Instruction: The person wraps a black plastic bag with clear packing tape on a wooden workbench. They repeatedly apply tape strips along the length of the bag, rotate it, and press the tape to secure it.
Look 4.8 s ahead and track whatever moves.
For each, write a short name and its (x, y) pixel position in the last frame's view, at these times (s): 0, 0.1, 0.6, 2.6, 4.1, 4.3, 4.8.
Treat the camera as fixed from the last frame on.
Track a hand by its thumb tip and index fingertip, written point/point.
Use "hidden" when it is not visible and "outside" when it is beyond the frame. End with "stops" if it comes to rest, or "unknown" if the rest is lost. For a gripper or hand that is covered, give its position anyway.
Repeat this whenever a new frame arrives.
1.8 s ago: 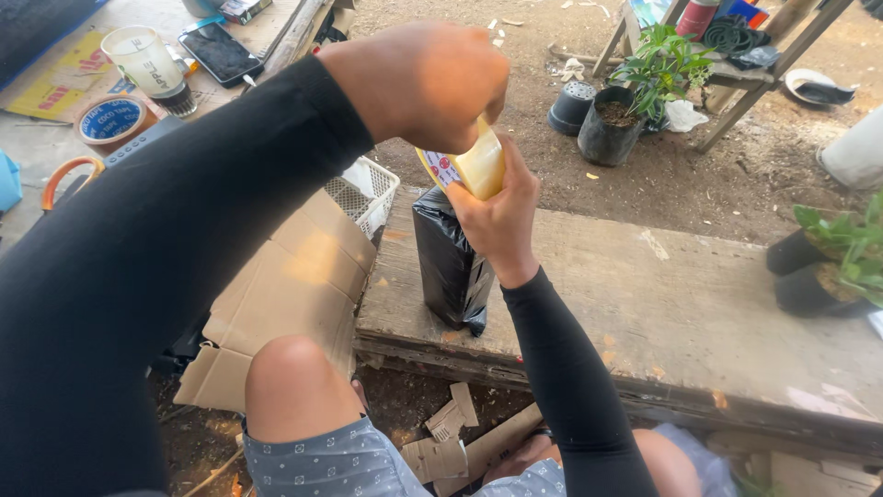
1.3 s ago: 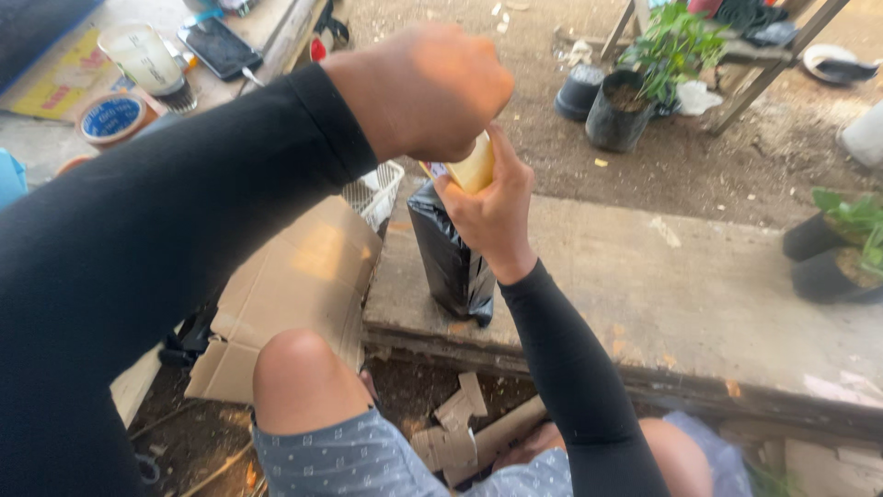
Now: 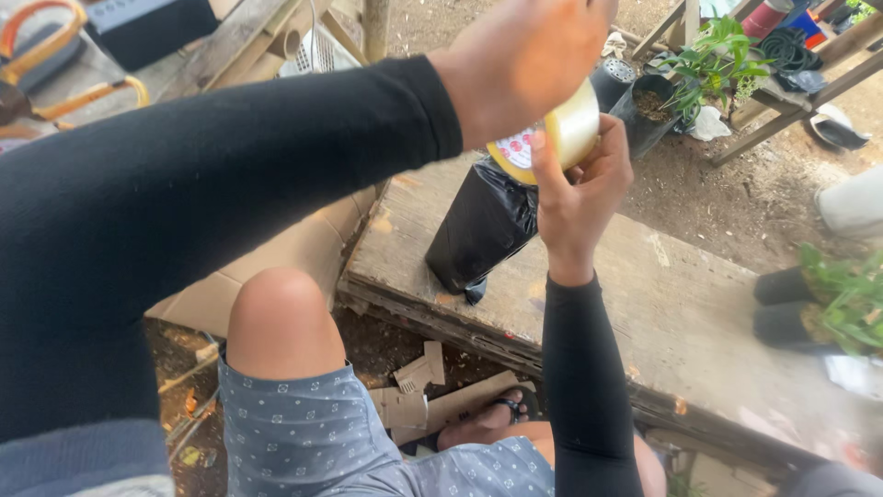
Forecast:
roll of clear packing tape: (549, 135) (548, 123) outside hidden outside hidden hidden
long black plastic-wrapped package: (483, 228) (483, 228) (435, 157) outside outside outside outside
left hand: (567, 72)/(564, 41) (557, 60)/(557, 34) (477, 16)/(486, 22) unknown
right hand: (537, 130)/(568, 115) (537, 129)/(571, 113) outside unknown

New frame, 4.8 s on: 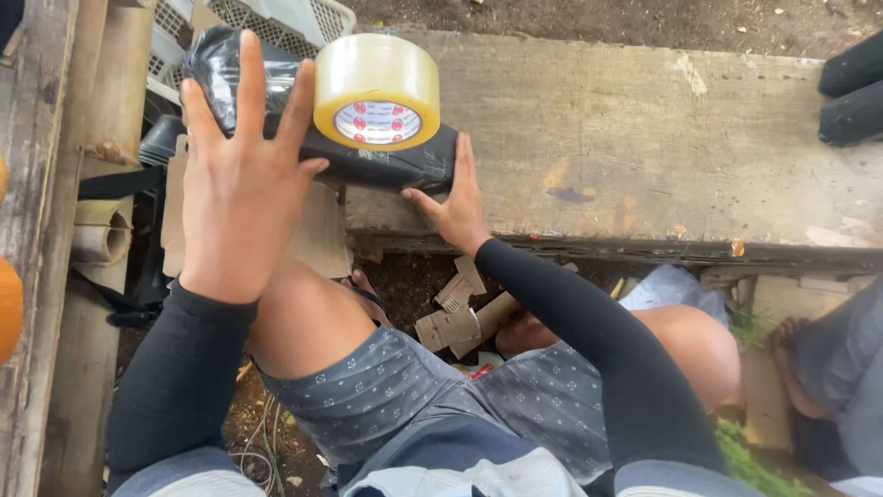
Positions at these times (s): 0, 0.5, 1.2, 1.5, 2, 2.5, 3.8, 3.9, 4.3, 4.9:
roll of clear packing tape: (377, 92) (326, 109) (333, 99) (306, 69) (362, 93) (364, 101) (547, 170) (546, 168) (544, 167) (543, 180)
long black plastic-wrapped package: (324, 131) (274, 143) (406, 127) (373, 105) (361, 114) (389, 128) (394, 145) (394, 143) (397, 143) (382, 168)
left hand: (312, 162)/(303, 63) (280, 187)/(248, 93) (323, 147)/(284, 83) (315, 132)/(273, 63) (246, 80)/(250, 63) (268, 74)/(262, 83) (267, 95)/(252, 103) (266, 93)/(252, 102) (273, 97)/(252, 97) (523, 246)/(526, 150)
right hand: (402, 192)/(461, 129) (432, 132)/(430, 124) (509, 116)/(525, 132) (344, 101)/(343, 41) (378, 126)/(384, 96) (383, 135)/(393, 106) (547, 155)/(554, 168) (546, 157)/(550, 168) (529, 159)/(547, 165) (530, 185)/(545, 168)

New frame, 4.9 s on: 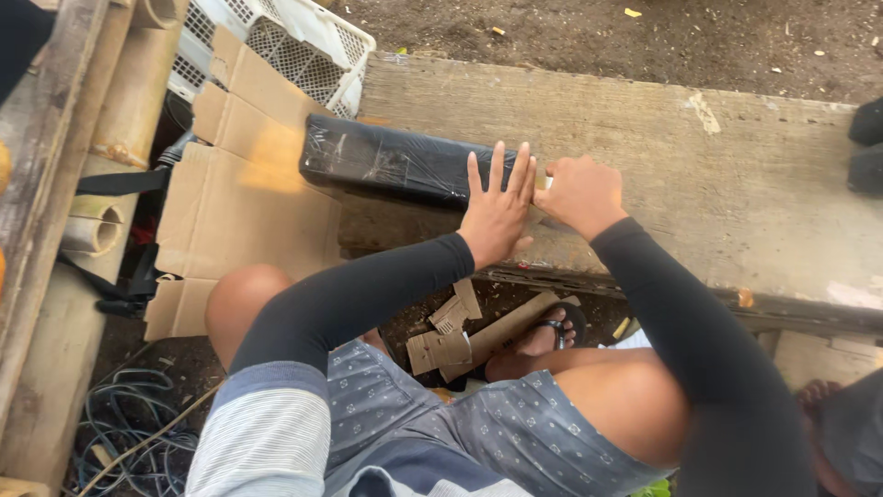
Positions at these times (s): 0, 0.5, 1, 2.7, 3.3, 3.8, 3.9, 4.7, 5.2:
roll of clear packing tape: (548, 186) (551, 194) (411, 213) (166, 35) (328, 228) (380, 265) (378, 268) (371, 219) (262, 176)
long black plastic-wrapped package: (414, 166) (400, 196) (378, 260) (307, 203) (261, 191) (258, 234) (257, 223) (231, 167) (251, 168)
left hand: (526, 241)/(532, 158) (512, 238)/(541, 182) (390, 299)/(445, 141) (301, 144)/(107, 1) (293, 170)/(109, 6) (265, 259)/(289, 203) (256, 269)/(280, 200) (279, 233)/(316, 155) (230, 220)/(177, 108)
right hand: (535, 189)/(550, 177) (528, 203)/(556, 204) (529, 201)/(416, 158) outside (336, 156)/(356, 191) (408, 239)/(411, 249) (407, 246)/(414, 251) (421, 172)/(406, 206) (424, 189)/(435, 184)

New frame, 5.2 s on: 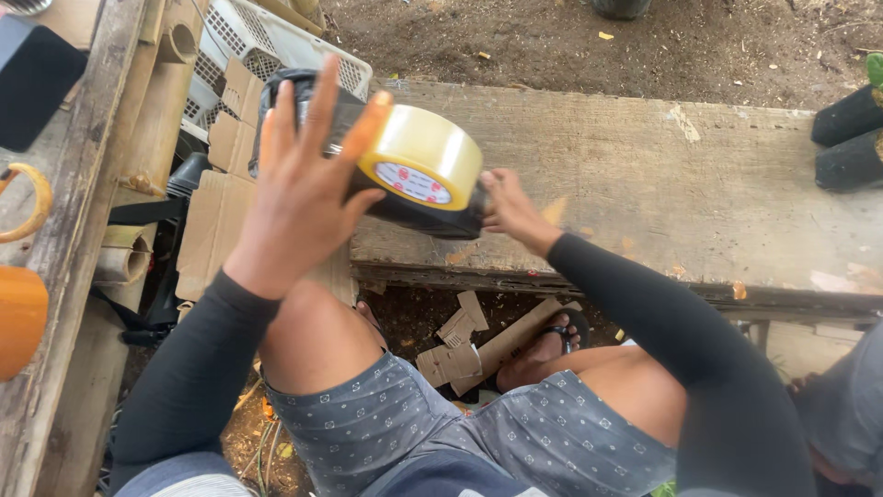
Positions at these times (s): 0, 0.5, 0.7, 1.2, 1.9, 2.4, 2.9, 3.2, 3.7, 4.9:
roll of clear packing tape: (419, 157) (340, 147) (343, 147) (395, 157) (509, 176) (553, 194) (562, 201) (563, 249) (558, 301) (527, 299)
long black plastic-wrapped package: (362, 163) (417, 191) (427, 192) (418, 193) (427, 195) (421, 201) (426, 194) (416, 206) (404, 217) (404, 217)
small thin cutter blade: (553, 259) (553, 259) (553, 259) (553, 259) (553, 259) (553, 259) (553, 259) (553, 259) (553, 259) (486, 257)
left hand: (378, 198)/(377, 104) (343, 187)/(302, 118) (344, 182)/(305, 116) (333, 183)/(308, 132) (317, 138)/(315, 145) (327, 143)/(321, 148) (443, 198)/(398, 133) (554, 287)/(533, 209) (557, 366)/(538, 300) (542, 322)/(510, 275)
right hand: (493, 177)/(493, 176) (475, 146)/(511, 155) (420, 133)/(431, 114) (397, 146)/(415, 161) (506, 158)/(525, 173) (556, 185)/(563, 196) (568, 184)/(571, 199) (567, 232)/(570, 247) (573, 275)/(562, 282) (528, 260)/(504, 259)

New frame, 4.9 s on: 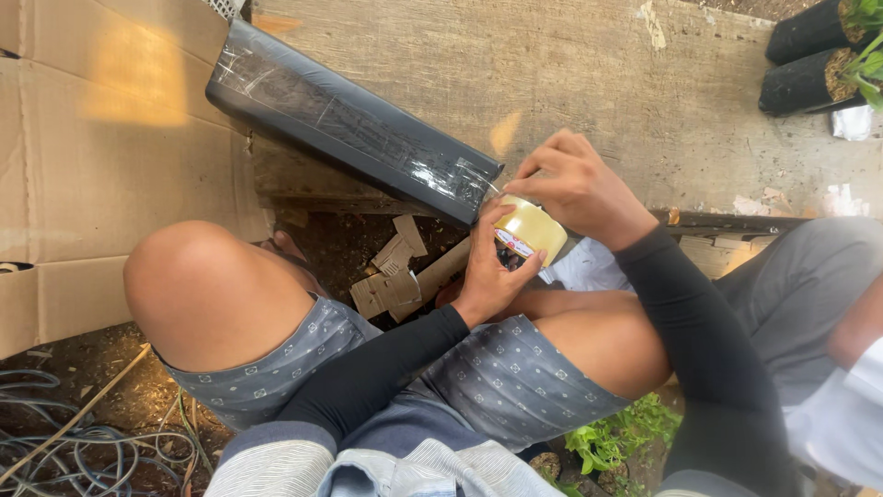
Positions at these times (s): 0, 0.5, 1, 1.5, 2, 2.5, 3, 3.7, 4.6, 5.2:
roll of clear packing tape: (528, 232) (493, 273) (438, 333) outside (28, 36) (433, 246) (594, 248) (631, 182) (507, 148) (436, 161)
long black plastic-wrapped package: (353, 127) (353, 127) (353, 127) (362, 110) (396, 40) (493, 48) (493, 48) (422, 38) (407, 79) (276, 22)
small thin cutter blade: (502, 192) (549, 153) (547, 167) (545, 187) (540, 224) hidden hidden hidden hidden hidden
left hand: (542, 256)/(510, 206) (504, 287)/(488, 236) (421, 364)/(444, 305) outside outside (384, 279)/(325, 61) outside outside (411, 96)/outside (272, 156)/(436, 92)
right hand: (537, 191)/(512, 190) (552, 155)/(544, 149) (533, 185)/(533, 170) (470, 211)/(450, 78) (425, 62)/outside (482, 302)/(479, 218) (601, 282)/(559, 224) (681, 223)/(620, 139) (559, 137)/(520, 130) (478, 79)/(454, 98)

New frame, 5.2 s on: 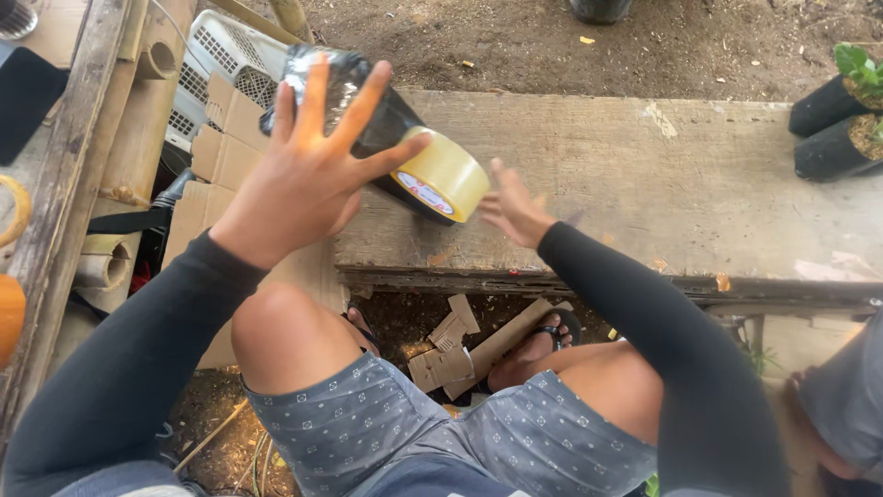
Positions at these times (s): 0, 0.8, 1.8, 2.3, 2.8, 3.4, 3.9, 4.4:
roll of clear packing tape: (440, 175) (321, 158) (373, 172) (412, 185) (517, 199) (526, 208) (531, 218) (556, 221)
long black plastic-wrapped package: (366, 124) (381, 186) (398, 200) (396, 198) (404, 199) (408, 198) (404, 197) (415, 191)
left hand: (357, 180)/(432, 135) (312, 206)/(281, 136) (303, 150)/(303, 154) (312, 156)/(308, 159) (312, 158)/(305, 164) (319, 160)/(306, 160) (441, 225)/(421, 155) (509, 257)/(542, 180)
right hand: (495, 156)/(485, 175) (419, 173)/(447, 134) (395, 166)/(407, 178) (433, 174)/(441, 187) (512, 184)/(529, 197) (518, 200)/(534, 210) (520, 207)/(533, 218) (541, 206)/(550, 217)

